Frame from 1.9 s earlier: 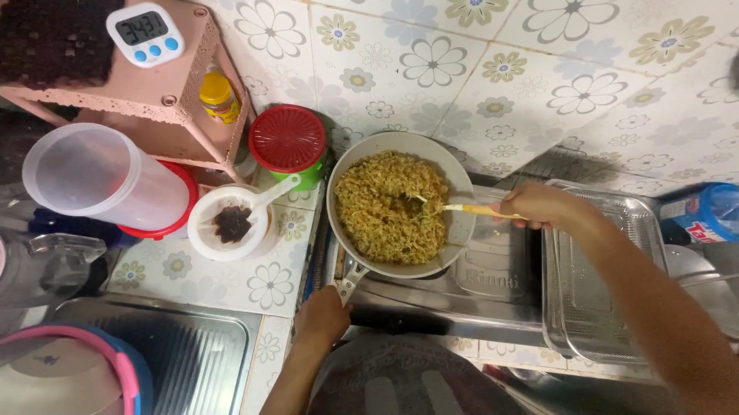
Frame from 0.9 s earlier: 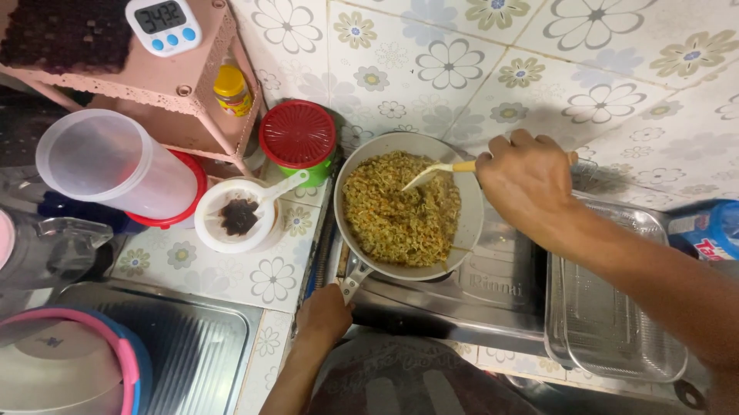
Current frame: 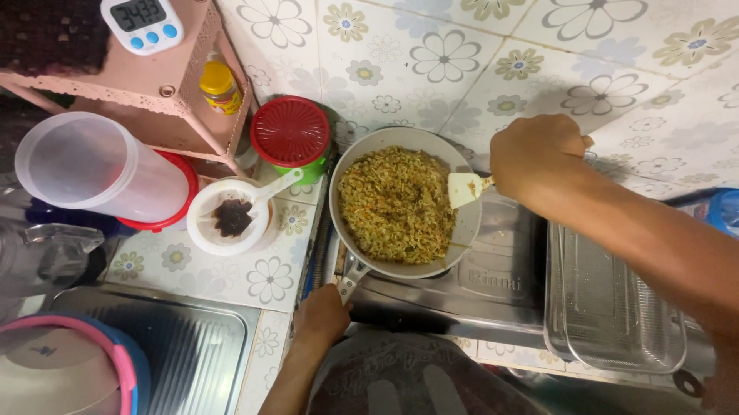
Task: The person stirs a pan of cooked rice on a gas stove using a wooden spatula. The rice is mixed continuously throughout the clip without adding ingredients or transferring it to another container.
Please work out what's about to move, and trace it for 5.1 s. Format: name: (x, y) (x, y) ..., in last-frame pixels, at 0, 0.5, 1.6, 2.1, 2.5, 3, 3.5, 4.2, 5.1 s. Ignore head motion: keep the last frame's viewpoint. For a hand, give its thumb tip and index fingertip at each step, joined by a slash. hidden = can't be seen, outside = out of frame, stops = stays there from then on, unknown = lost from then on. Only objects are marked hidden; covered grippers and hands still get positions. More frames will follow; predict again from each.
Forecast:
cream spatula with wooden handle: (485, 182) (481, 199) (463, 219) (486, 212) (475, 208) (440, 221) (442, 233) (508, 176) (448, 254)
right hand: (534, 167)/(536, 168) (511, 167)/(507, 164) (484, 222)/(486, 239) (516, 213)/(517, 236) (504, 219)/(491, 235) (455, 256)/(458, 245) (477, 276)/(468, 259) (575, 169)/(566, 179) (489, 266)/(485, 263)

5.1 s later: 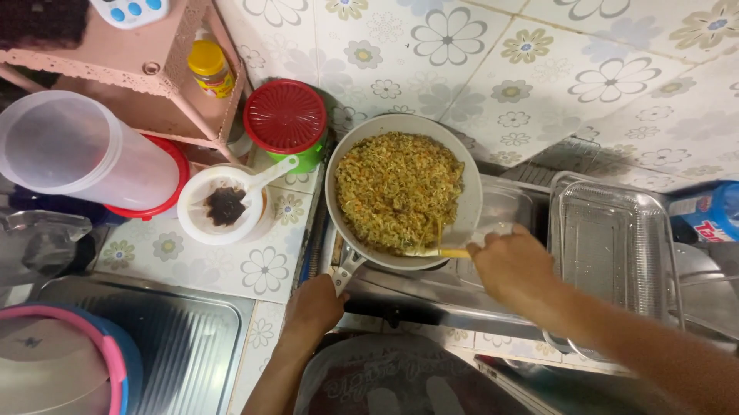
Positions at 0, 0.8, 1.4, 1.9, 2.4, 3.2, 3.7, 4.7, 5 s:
cream spatula with wooden handle: (446, 252) (457, 215) (498, 188) (464, 233) (415, 253) (469, 216) (499, 210) (416, 221) (431, 215)
right hand: (487, 265)/(482, 262) (492, 224)/(481, 219) (554, 204)/(542, 197) (504, 221)/(497, 219) (453, 281)/(457, 285) (515, 234)/(504, 223) (555, 227)/(541, 216) (435, 239)/(437, 234) (462, 249)/(456, 236)

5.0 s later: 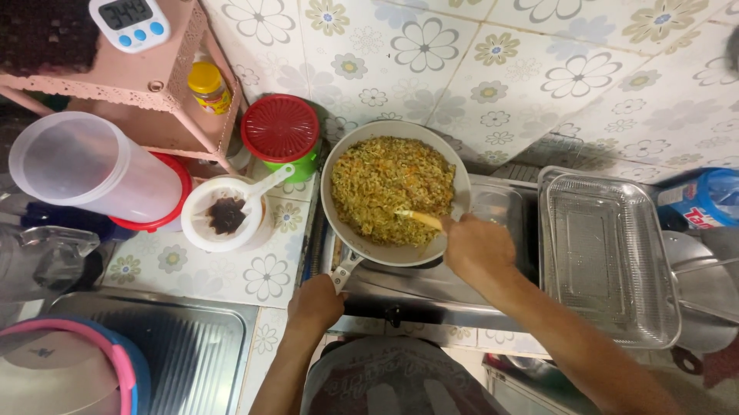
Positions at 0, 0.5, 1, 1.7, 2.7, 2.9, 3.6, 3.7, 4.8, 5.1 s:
cream spatula with wooden handle: (420, 217) (453, 203) (474, 189) (447, 250) (383, 225) (400, 228) (458, 216) (459, 217) (367, 223) (389, 220)
right hand: (452, 247)/(446, 236) (497, 219)/(482, 205) (514, 203)/(506, 195) (485, 248)/(485, 251) (400, 244)/(406, 247) (417, 256)/(426, 257) (493, 243)/(486, 233) (496, 242)/(489, 232) (373, 246)/(384, 258) (406, 240)/(402, 245)

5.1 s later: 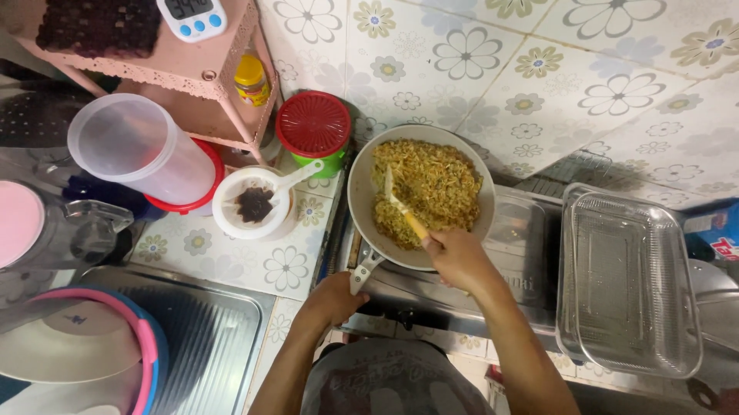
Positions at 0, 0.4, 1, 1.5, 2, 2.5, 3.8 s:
cream spatula with wooden handle: (412, 220) (459, 238) (453, 249) (453, 243) (466, 247) (417, 242) (442, 207)
left hand: (365, 295)/(353, 284) (364, 295)/(353, 285) (364, 296)/(352, 300) (360, 296)/(350, 284) stops
right hand: (428, 242)/(422, 247) (489, 264)/(478, 252) (504, 247)/(481, 243) (492, 241)/(478, 239) (509, 240)/(496, 239) (450, 251)/(445, 253) (463, 254)/(460, 229)

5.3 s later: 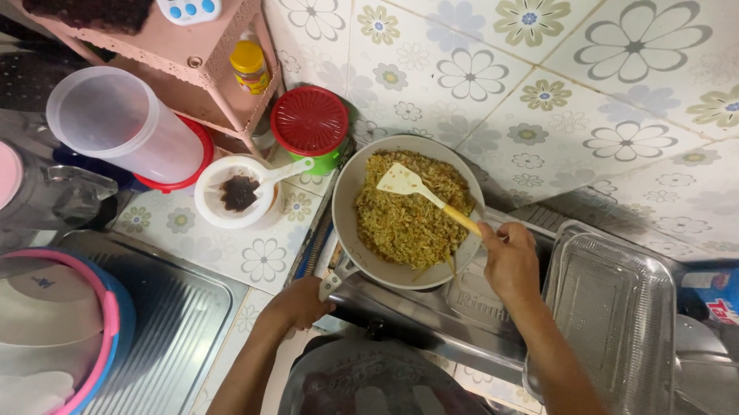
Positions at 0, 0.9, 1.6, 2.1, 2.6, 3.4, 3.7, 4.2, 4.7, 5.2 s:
cream spatula with wooden handle: (450, 211) (459, 224) (464, 228) (470, 159) (407, 188) (487, 188) (448, 199) (413, 232) (491, 218) (429, 239)
left hand: (333, 306)/(324, 296) (328, 307)/(319, 302) (306, 283)/(293, 276) (311, 279)/(295, 274) (308, 285)/(297, 286) (294, 288)/(295, 282) (304, 288)/(295, 290) (308, 286)/(295, 290) (297, 291)/(298, 288) (307, 289)/(297, 292)
right hand: (492, 245)/(480, 227) (487, 273)/(486, 246) (496, 269)/(505, 252) (502, 183)/(508, 176) (446, 201)/(446, 205) (525, 228)/(523, 215) (464, 230)/(470, 225) (440, 271)/(441, 251) (518, 265)/(525, 242) (449, 290)/(453, 259)

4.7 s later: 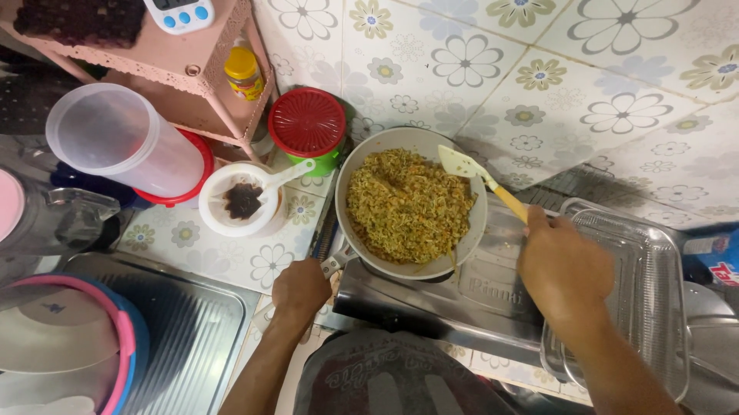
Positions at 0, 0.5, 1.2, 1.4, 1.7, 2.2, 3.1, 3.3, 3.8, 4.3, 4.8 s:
cream spatula with wooden handle: (501, 193) (443, 218) (495, 192) (465, 179) (430, 165) (471, 185) (434, 210) (449, 227) (479, 221) (438, 249) (437, 251)
right hand: (533, 234)/(537, 213) (468, 266)/(468, 236) (514, 228)/(517, 210) (484, 209)/(484, 199) (471, 192)/(457, 172) (511, 238)/(506, 214) (460, 250)/(462, 224) (480, 275)/(474, 247) (513, 253)/(514, 236) (475, 276)/(462, 288) (459, 287)/(452, 287)

